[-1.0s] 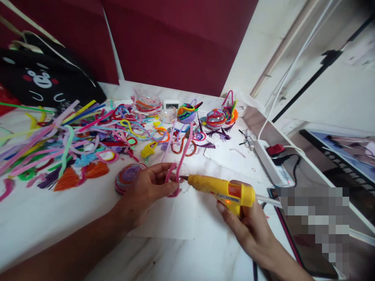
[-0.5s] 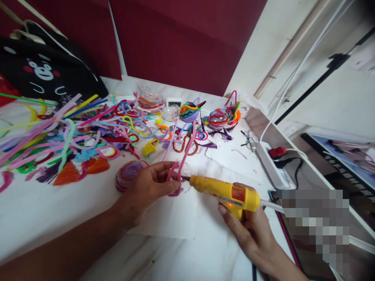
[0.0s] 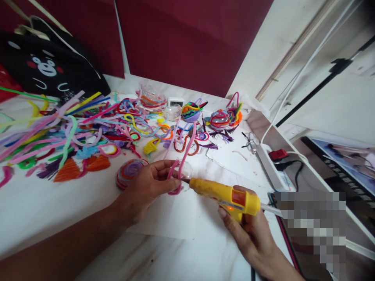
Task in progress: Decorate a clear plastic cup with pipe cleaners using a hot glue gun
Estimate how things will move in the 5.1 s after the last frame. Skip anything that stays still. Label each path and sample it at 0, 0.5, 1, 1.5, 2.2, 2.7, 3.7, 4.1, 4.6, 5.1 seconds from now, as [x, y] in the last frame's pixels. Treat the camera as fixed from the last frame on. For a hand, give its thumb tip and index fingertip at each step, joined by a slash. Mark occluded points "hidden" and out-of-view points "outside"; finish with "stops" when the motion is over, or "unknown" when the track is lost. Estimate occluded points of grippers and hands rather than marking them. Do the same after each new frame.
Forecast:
yellow hot glue gun: [230, 197] [232, 195] [238, 188] [226, 173] hidden hidden [226, 174] stops
clear plastic cup: [182, 176] [183, 178] [184, 179] [183, 176] [187, 185] [187, 184] [188, 185] [188, 186] stops
pink pipe cleaner: [181, 165] [182, 167] [183, 167] [181, 164] [190, 172] [191, 172] [192, 172] [192, 172] [192, 173] [190, 175]
left hand: [186, 183]/[183, 166] [188, 185]/[184, 169] [187, 185]/[183, 168] [186, 184]/[184, 167] [190, 198]/[190, 174] [192, 194]/[189, 173] [190, 195]/[185, 172] [190, 196]/[185, 172] [190, 196]/[188, 172] [189, 199]/[190, 174]
right hand: [223, 216]/[226, 194] [224, 214]/[226, 196] [228, 204]/[231, 191] [224, 184]/[228, 182] [186, 164]/[199, 172] [191, 166]/[200, 172] [194, 166]/[198, 171] [194, 166]/[197, 171] [194, 166]/[196, 168] [191, 167]/[196, 167]

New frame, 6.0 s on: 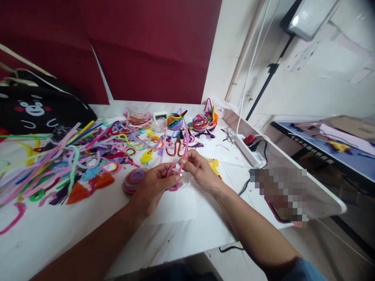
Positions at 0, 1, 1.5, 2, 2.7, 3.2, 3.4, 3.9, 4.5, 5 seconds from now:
left hand: [184, 178]/[182, 168] [181, 177]/[179, 167] [180, 177]/[179, 167] [179, 177]/[179, 167] [185, 178]/[181, 161] stops
right hand: [180, 161]/[185, 162] [179, 163]/[184, 163] [176, 166]/[181, 164] [174, 167]/[179, 164] [178, 166]/[184, 163] [179, 165]/[185, 163] [179, 165]/[185, 162] [179, 166]/[184, 161] [177, 169]/[184, 163] [177, 170]/[185, 163]

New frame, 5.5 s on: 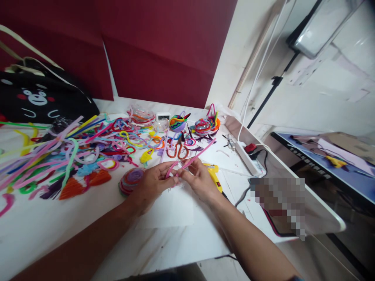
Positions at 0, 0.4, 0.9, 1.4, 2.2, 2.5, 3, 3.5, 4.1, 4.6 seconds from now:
pink pipe cleaner: [183, 168] [183, 168] [183, 168] [184, 167] [184, 167] [184, 168] [183, 168] [183, 168] [183, 168] [177, 173]
left hand: [182, 178]/[183, 162] [181, 176]/[182, 163] [181, 177]/[182, 163] [183, 177]/[182, 163] [183, 178]/[179, 166] [182, 176]/[179, 167] [181, 175]/[180, 168] [180, 175]/[179, 170] [179, 176]/[178, 170] [173, 168]/[177, 171]

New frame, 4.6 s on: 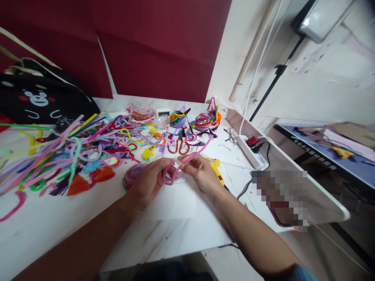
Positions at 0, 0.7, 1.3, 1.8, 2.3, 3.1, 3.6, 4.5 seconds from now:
left hand: [173, 163]/[178, 165] [178, 168]/[180, 167] [184, 175]/[180, 169] [184, 174]/[180, 169] [181, 174]/[178, 169] [180, 174]/[177, 170] [177, 177]/[177, 173] [176, 178]/[177, 173]
right hand: [178, 167]/[183, 163] [180, 173]/[184, 162] [179, 173]/[183, 162] [179, 172]/[184, 164] [178, 172]/[181, 165] [176, 170]/[181, 166] [178, 170]/[181, 167] [183, 171]/[185, 173]

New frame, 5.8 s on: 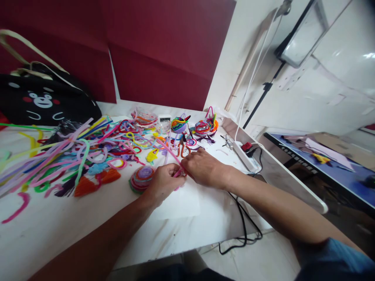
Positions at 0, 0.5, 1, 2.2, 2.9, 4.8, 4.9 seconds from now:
clear plastic cup: [180, 175] [179, 176] [181, 176] [179, 179] [180, 175] [175, 161] [175, 161]
pink pipe cleaner: [179, 164] [178, 166] [178, 167] [175, 168] [178, 166] [174, 155] [174, 155]
left hand: [186, 179]/[183, 175] [187, 179]/[183, 177] [187, 181]/[184, 177] [181, 168]/[177, 173] [185, 165]/[183, 168] [176, 154]/[177, 156] [176, 154]/[177, 156]
right hand: [188, 170]/[187, 171] [187, 170]/[186, 171] [188, 171]/[186, 171] [184, 167]/[187, 172] [185, 160]/[184, 162] [176, 152]/[182, 153] [175, 152]/[181, 153]

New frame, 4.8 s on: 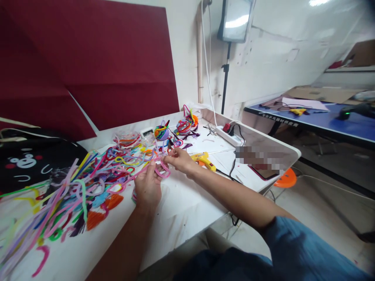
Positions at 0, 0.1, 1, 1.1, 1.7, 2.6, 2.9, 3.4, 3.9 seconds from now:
clear plastic cup: [162, 166] [162, 166] [169, 163] [171, 162] [176, 156] [180, 152] [181, 151] [182, 151] [178, 155]
pink pipe cleaner: [159, 162] [159, 162] [161, 161] [162, 160] [162, 160] [165, 162] [165, 162] [169, 160] [166, 165]
left hand: [159, 160]/[161, 162] [159, 160]/[161, 162] [160, 161]/[162, 159] [160, 162]/[158, 158] [157, 164]/[158, 161] [141, 157]/[157, 160] [163, 166]/[163, 162] [160, 174]/[165, 160] [168, 164]/[166, 174]
right hand: [162, 159]/[169, 157] [160, 159]/[168, 158] [165, 158]/[171, 151] [167, 157]/[172, 150] [170, 157]/[175, 148] [174, 154]/[179, 144] [174, 154]/[180, 144] [175, 154]/[181, 142] [170, 162]/[175, 149]

